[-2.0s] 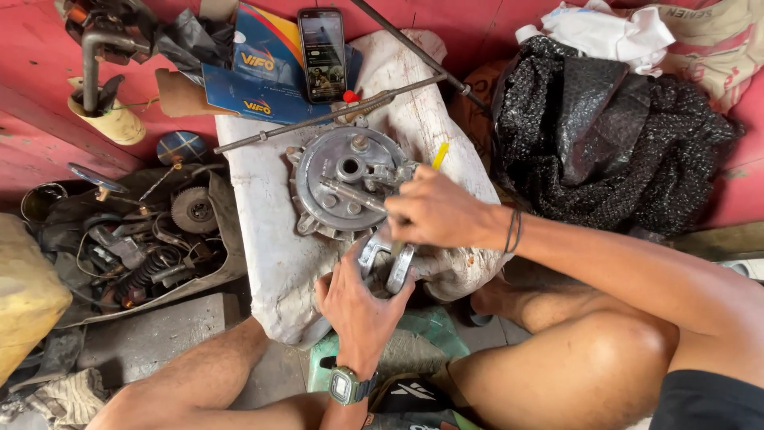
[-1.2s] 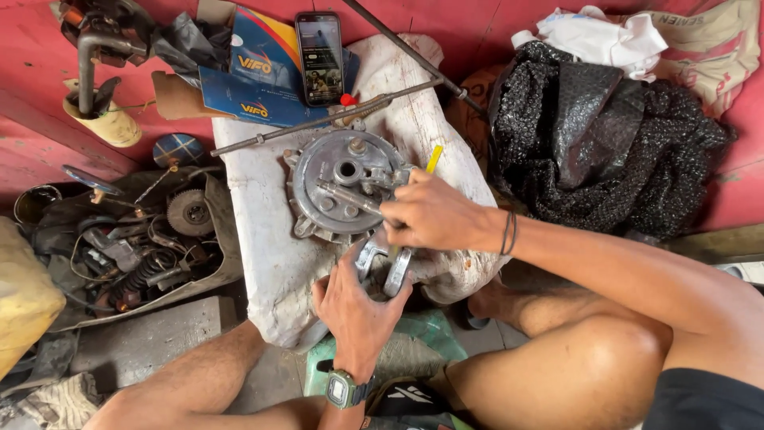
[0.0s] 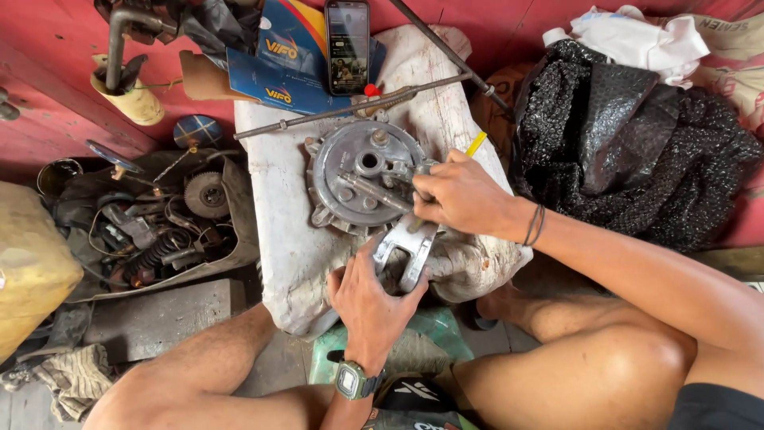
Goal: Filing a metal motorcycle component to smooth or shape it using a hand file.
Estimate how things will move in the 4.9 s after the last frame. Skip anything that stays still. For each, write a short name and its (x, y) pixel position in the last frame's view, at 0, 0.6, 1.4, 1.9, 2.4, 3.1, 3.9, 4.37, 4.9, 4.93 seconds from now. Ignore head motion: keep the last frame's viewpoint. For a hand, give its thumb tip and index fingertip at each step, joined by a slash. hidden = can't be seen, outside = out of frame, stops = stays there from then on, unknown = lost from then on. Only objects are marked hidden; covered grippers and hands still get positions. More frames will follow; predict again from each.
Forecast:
yellow-handled hand file: (445, 179) (440, 196) (440, 188) (448, 176) (448, 175) (445, 176) (445, 178) (439, 187) (441, 182) (443, 177)
right hand: (414, 210)/(430, 209) (407, 225)/(427, 227) (402, 224)/(422, 218) (406, 211)/(429, 206) (414, 201)/(427, 200) (406, 207)/(423, 203) (410, 207)/(429, 204) (407, 212)/(426, 212) (400, 209)/(425, 210) (399, 211)/(425, 211)

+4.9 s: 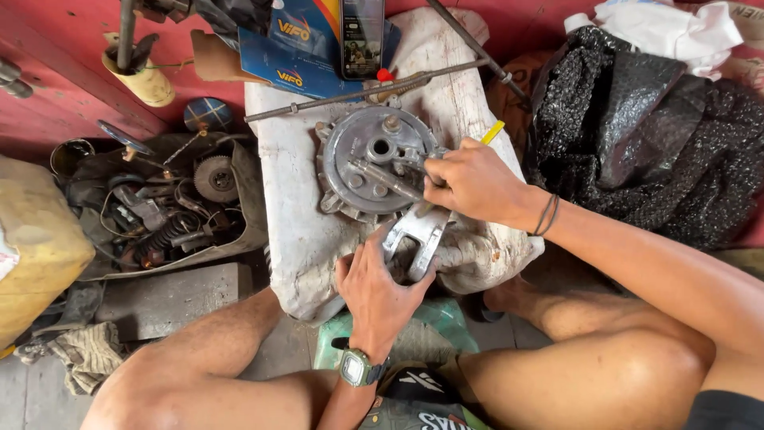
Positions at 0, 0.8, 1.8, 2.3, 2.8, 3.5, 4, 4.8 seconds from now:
yellow-handled hand file: (458, 167) (457, 173) (462, 167) (460, 172) (464, 170) (459, 191) (456, 195) (500, 181)
forked silver metal bracket with shaft: (419, 227) (418, 229) (419, 229) (421, 231) (420, 231) (416, 235) (416, 237) (424, 244)
left hand: (433, 258)/(390, 226) (431, 255)/(390, 225) (432, 261)/(389, 227) (433, 263)/(389, 227) (434, 259)/(390, 226) (434, 261)/(391, 228) (436, 262)/(393, 229) (436, 274)/(395, 234)
right hand: (413, 200)/(439, 202) (417, 186)/(447, 191) (427, 190)/(444, 191) (418, 197)/(439, 200) (418, 197)/(439, 199) (414, 209)/(443, 217) (412, 217)/(440, 220) (459, 184)/(479, 191)

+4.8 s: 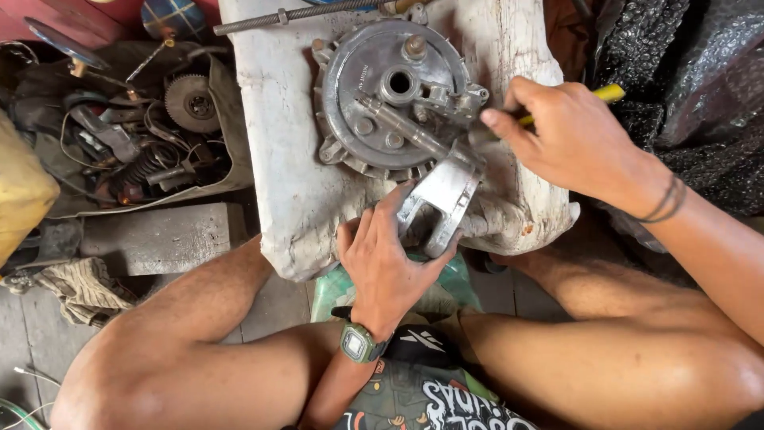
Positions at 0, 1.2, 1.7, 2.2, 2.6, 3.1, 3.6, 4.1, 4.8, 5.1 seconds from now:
yellow-handled hand file: (543, 116) (520, 182) (522, 198) (516, 202) (514, 191) (506, 197) (506, 199) (513, 182) (507, 186) (515, 164)
forked silver metal bracket with shaft: (441, 195) (440, 202) (439, 189) (442, 180) (439, 175) (429, 178) (435, 184) (430, 187) (429, 179) (431, 181)
right hand: (489, 117)/(512, 128) (474, 182)/(483, 175) (473, 199)/(484, 186) (464, 208)/(469, 189) (461, 190)/(470, 184) (458, 201)/(465, 194) (455, 201)/(467, 191) (466, 177)/(473, 177) (457, 188)/(465, 181) (467, 159)/(471, 161)

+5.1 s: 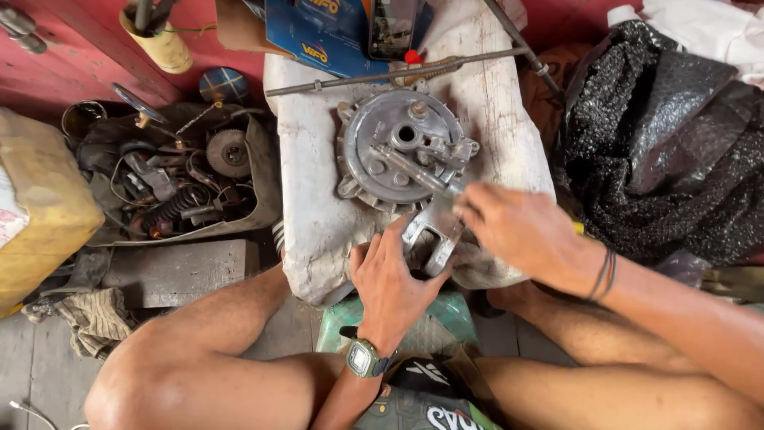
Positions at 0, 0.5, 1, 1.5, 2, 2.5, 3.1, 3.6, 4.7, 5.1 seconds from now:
yellow-handled hand file: (506, 213) (508, 215) (517, 208) (512, 209) (509, 218) (510, 229) (515, 223) (514, 218) (502, 215) (498, 233)
right hand: (467, 206)/(470, 208) (465, 210)/(473, 210) (469, 202)/(481, 201) (467, 210)/(477, 204) (466, 216)/(474, 215) (459, 220)/(468, 219) (473, 218)/(477, 222) (471, 207)/(475, 211) (457, 211)/(459, 205) (452, 233)/(458, 227)

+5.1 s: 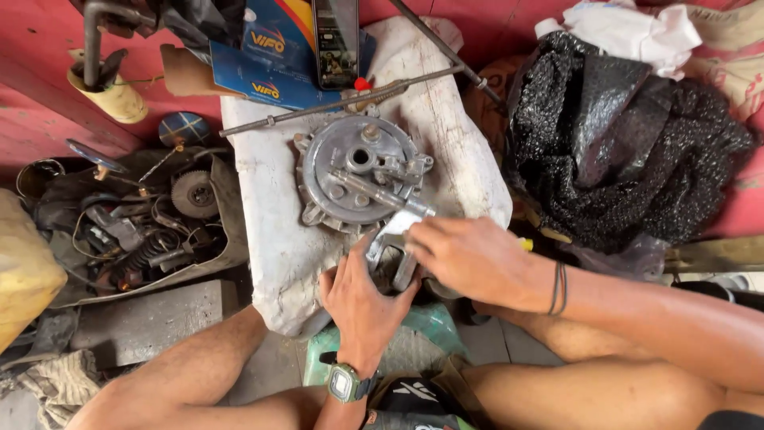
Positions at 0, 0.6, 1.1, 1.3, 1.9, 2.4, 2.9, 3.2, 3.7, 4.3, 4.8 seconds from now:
yellow-handled hand file: (456, 241) (462, 211) (460, 218) (465, 224) (462, 248) (470, 226) (469, 226) (469, 248) (467, 240) (532, 191) (509, 189)
forked silver metal bracket with shaft: (396, 234) (398, 235) (401, 240) (400, 245) (403, 244) (402, 247) (402, 246) (406, 245) (402, 246) (412, 239) (406, 227)
left hand: (416, 271)/(371, 235) (419, 263)/(373, 230) (422, 269)/(375, 234) (421, 271)/(376, 237) (423, 278)/(378, 238) (422, 273)/(378, 239) (424, 270)/(377, 236) (423, 276)/(380, 237) (424, 275)/(379, 238) (431, 279)/(399, 229) (433, 257)/(414, 206)
right hand: (414, 247)/(419, 240) (421, 216)/(421, 203) (421, 221)/(426, 220) (421, 223)/(429, 224) (416, 255)/(423, 245) (426, 222)/(430, 222) (426, 227)/(436, 226) (430, 249)/(436, 245) (422, 236)/(428, 239) (515, 200)/(510, 183) (475, 198)/(486, 195)

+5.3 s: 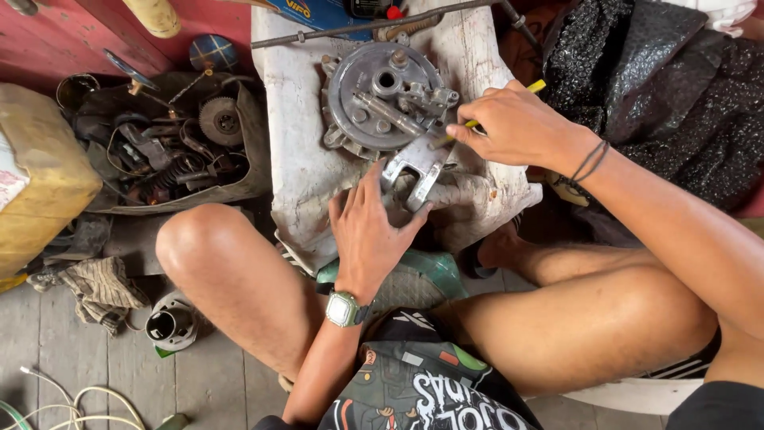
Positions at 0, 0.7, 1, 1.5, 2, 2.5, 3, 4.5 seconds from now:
yellow-handled hand file: (487, 115) (472, 132) (526, 109) (517, 147) (469, 144) (472, 144) (474, 148) (482, 146)
forked silver metal bracket with shaft: (418, 161) (419, 166) (424, 164) (403, 168) (424, 171) (429, 174) (430, 170) (429, 165)
left hand: (428, 206)/(379, 161) (433, 207)/(391, 160) (438, 202)/(393, 159) (415, 199)/(377, 162) (437, 200)/(402, 161) (443, 200)/(410, 161) (443, 197)/(412, 159) outside
right hand: (455, 126)/(473, 135) (440, 140)/(464, 156) (493, 119)/(503, 120) (485, 146)/(492, 133) (432, 161)/(447, 165) (440, 152)/(461, 167) (441, 154)/(460, 170) (452, 156)/(463, 160)

